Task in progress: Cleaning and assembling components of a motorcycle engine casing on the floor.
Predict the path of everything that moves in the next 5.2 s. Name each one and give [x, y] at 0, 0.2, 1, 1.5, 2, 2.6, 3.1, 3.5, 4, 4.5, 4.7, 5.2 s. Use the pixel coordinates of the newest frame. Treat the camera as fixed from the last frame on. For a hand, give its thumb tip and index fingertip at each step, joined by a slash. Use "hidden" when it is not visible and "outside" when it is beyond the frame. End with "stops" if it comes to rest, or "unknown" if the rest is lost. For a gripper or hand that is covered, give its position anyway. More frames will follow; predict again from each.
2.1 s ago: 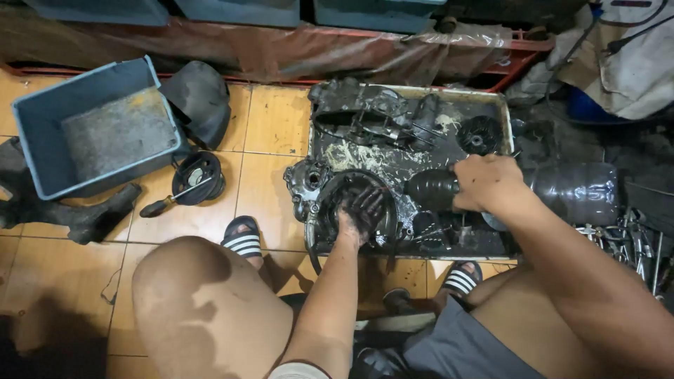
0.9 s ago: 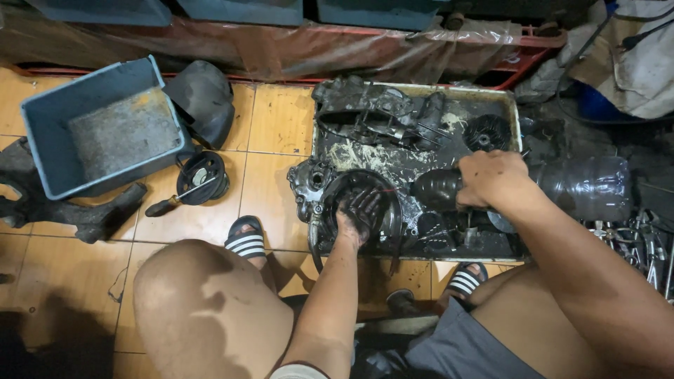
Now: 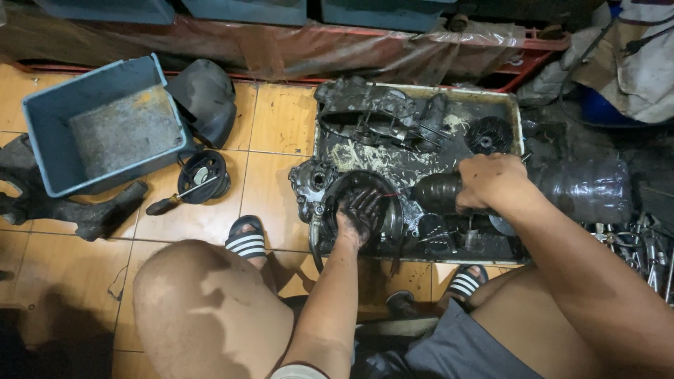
large clear plastic bottle of dark liquid: [529, 191] [528, 190] [523, 193] [523, 191] [521, 189] [520, 182] [489, 159] [457, 163] [460, 163] [492, 169] [505, 177] [496, 199]
left hand: [347, 190]/[366, 188] [347, 192]/[367, 190] [344, 191]/[366, 188] [347, 191]/[368, 192] [354, 200]/[374, 201] [355, 196]/[341, 199] [337, 191]/[321, 186] [324, 203]/[307, 198] [322, 201]/[312, 208] [319, 199]/[310, 208] [316, 195]/[308, 205] [318, 198]/[303, 203]
right hand: [466, 190]/[480, 190] [464, 195]/[477, 191] [457, 205]/[469, 195] [461, 199]/[471, 188] [455, 201]/[467, 190] [454, 191]/[467, 179] [439, 165]/[445, 155] [413, 174]/[421, 162] [420, 167]/[427, 158] [445, 176]/[449, 167] [457, 184]/[460, 177] [452, 205]/[458, 197]

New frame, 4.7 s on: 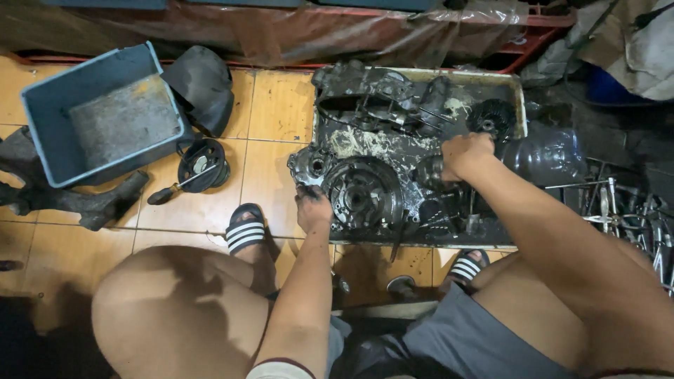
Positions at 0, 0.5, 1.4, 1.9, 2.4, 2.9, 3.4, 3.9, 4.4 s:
large clear plastic bottle of dark liquid: [505, 161] [496, 184] [455, 189] [467, 185] [454, 188] [445, 178] stops
right hand: [457, 169]/[460, 162] [452, 190]/[458, 183] [422, 202]/[426, 194] [425, 200]/[431, 191] [412, 199]/[418, 192] [406, 193]/[414, 182] [403, 186]/[411, 176] stops

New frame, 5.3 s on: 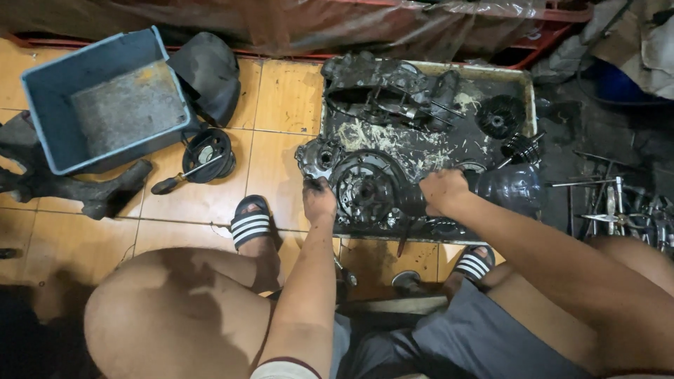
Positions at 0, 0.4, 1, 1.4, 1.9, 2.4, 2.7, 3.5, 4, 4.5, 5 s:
large clear plastic bottle of dark liquid: [474, 192] [482, 186] [475, 194] [479, 190] [475, 185] [457, 174] [445, 179] [506, 102] [466, 145] stops
small cleaning brush with brown handle: [403, 235] [403, 235] [403, 235] [403, 235] [403, 235] [403, 235] [403, 235] [403, 235] [403, 235] [403, 235] [427, 203]
right hand: [435, 203]/[439, 194] [444, 195]/[449, 183] [432, 206]/[435, 196] [435, 198]/[441, 187] [432, 194]/[440, 183] [417, 184]/[421, 174] [407, 191]/[412, 176] [528, 106]/[522, 104] [446, 162]/[488, 149] [414, 232]/[416, 230] [429, 213]/[435, 208]

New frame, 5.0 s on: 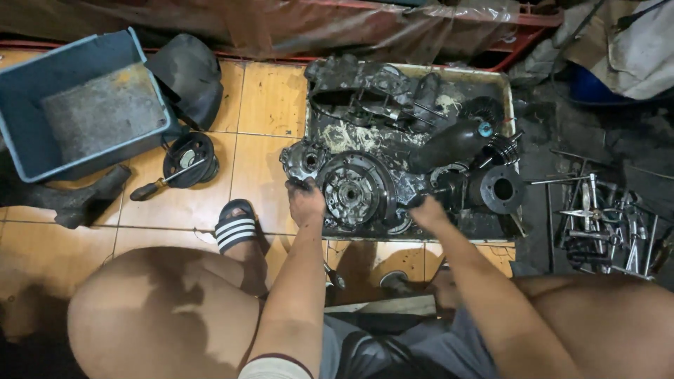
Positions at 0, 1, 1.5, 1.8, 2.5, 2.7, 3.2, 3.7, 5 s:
small cleaning brush with brown handle: [413, 203] [399, 175] [395, 175] [399, 177] [375, 169] [353, 163] [346, 159] [355, 162] [382, 190]
right hand: [415, 213]/[421, 208] [398, 183]/[397, 182] [397, 181]/[398, 180] [402, 184]/[402, 187] [372, 176]/[372, 174] [350, 177]/[349, 171] [332, 163]/[341, 160] [349, 160]/[357, 157] [378, 202]/[387, 197]

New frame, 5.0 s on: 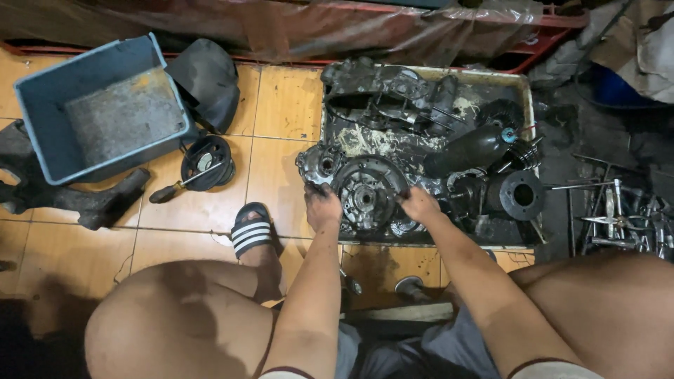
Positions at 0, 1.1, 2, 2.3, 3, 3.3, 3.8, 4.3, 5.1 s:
metal engine casing with round housing and curved pipe: [364, 192] [364, 193] [364, 193] [365, 192] [369, 206] [365, 211] [370, 206] [372, 197] [370, 183]
small cleaning brush with brown handle: [401, 196] [422, 190] [420, 192] [413, 180] [412, 199] [410, 203] [430, 184] [403, 190] [383, 193]
left hand: [323, 185]/[307, 188] [322, 185]/[305, 188] [324, 187]/[310, 191] [326, 187]/[306, 188] [355, 226]/[322, 215] [352, 231]/[319, 222] [354, 215]/[336, 213] [338, 185]/[321, 188] [326, 179]/[319, 189]
right hand: [396, 207]/[405, 202] [422, 195]/[422, 194] [422, 196]/[421, 201] [412, 186]/[412, 186] [410, 203]/[412, 204] [407, 207]/[409, 209] [427, 185]/[428, 185] [403, 187]/[406, 193] [383, 195]/[390, 191]

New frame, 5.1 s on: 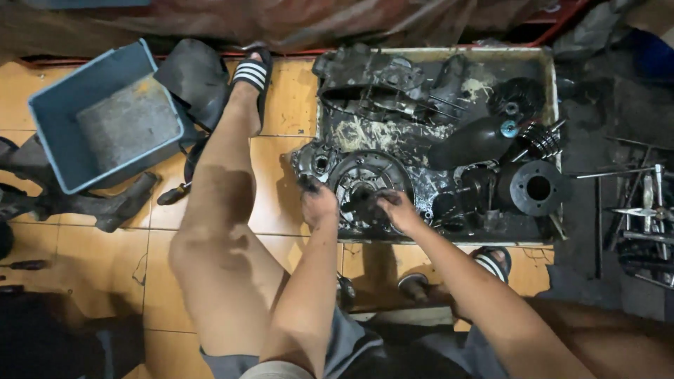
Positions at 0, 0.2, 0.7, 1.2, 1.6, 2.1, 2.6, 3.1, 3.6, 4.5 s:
small cleaning brush with brown handle: [379, 196] [412, 193] [396, 221] [400, 218] [398, 221] [396, 228] [389, 223] stops
left hand: [317, 185]/[312, 194] [330, 183]/[318, 187] [340, 210]/[329, 189] [342, 218]/[332, 195] [343, 213]/[331, 194] [338, 207]/[316, 185] [303, 188]/[289, 188] [313, 182]/[304, 178] [312, 160]/[303, 156] [311, 165]/[306, 164]
right hand: [379, 199]/[388, 192] [404, 195]/[410, 193] [393, 232]/[398, 219] [398, 228]/[400, 215] [396, 230]/[399, 214] [409, 247]/[398, 218] [318, 299]/[327, 277] [339, 292]/[341, 277] [343, 277]/[345, 275] [331, 280]/[332, 274]

